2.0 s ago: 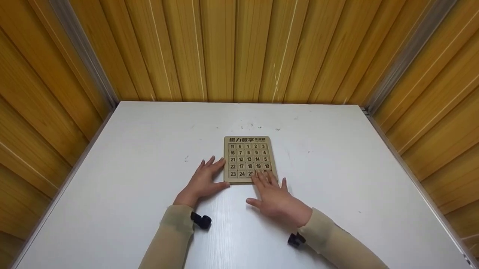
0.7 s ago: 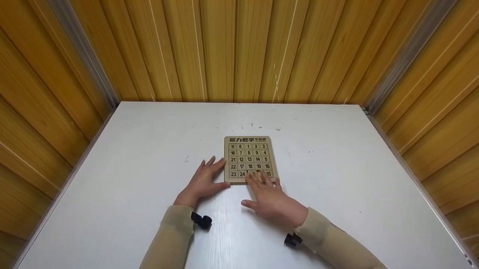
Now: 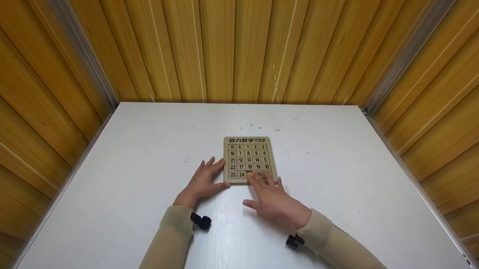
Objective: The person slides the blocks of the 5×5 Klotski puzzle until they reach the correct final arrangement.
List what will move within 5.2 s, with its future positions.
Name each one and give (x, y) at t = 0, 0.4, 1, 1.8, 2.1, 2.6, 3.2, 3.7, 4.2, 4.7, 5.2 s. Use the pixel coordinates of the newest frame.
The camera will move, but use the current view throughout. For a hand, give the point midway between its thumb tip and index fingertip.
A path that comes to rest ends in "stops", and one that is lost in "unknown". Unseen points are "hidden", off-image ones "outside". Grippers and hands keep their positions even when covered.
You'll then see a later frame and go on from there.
right hand: (250, 189) (238, 191) (245, 190) (232, 192) (233, 191) (241, 190) (237, 177) (237, 182) (237, 175) (236, 170) (236, 176)

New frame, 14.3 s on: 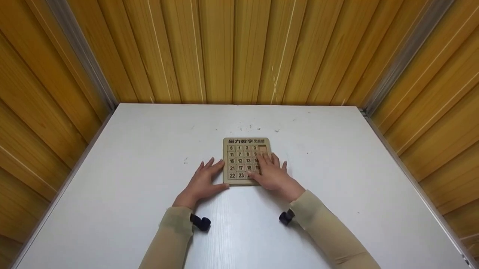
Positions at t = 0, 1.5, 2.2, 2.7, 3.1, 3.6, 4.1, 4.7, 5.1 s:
right hand: (257, 163) (261, 173) unknown

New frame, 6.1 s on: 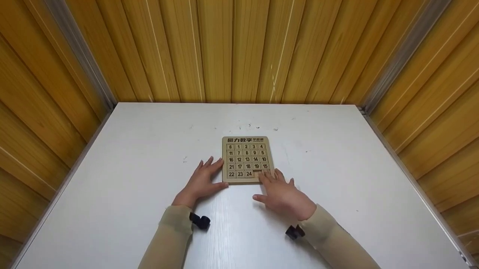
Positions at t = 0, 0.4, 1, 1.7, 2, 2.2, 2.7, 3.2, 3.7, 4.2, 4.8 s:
right hand: (260, 186) (247, 190) (250, 190) (242, 192) unknown

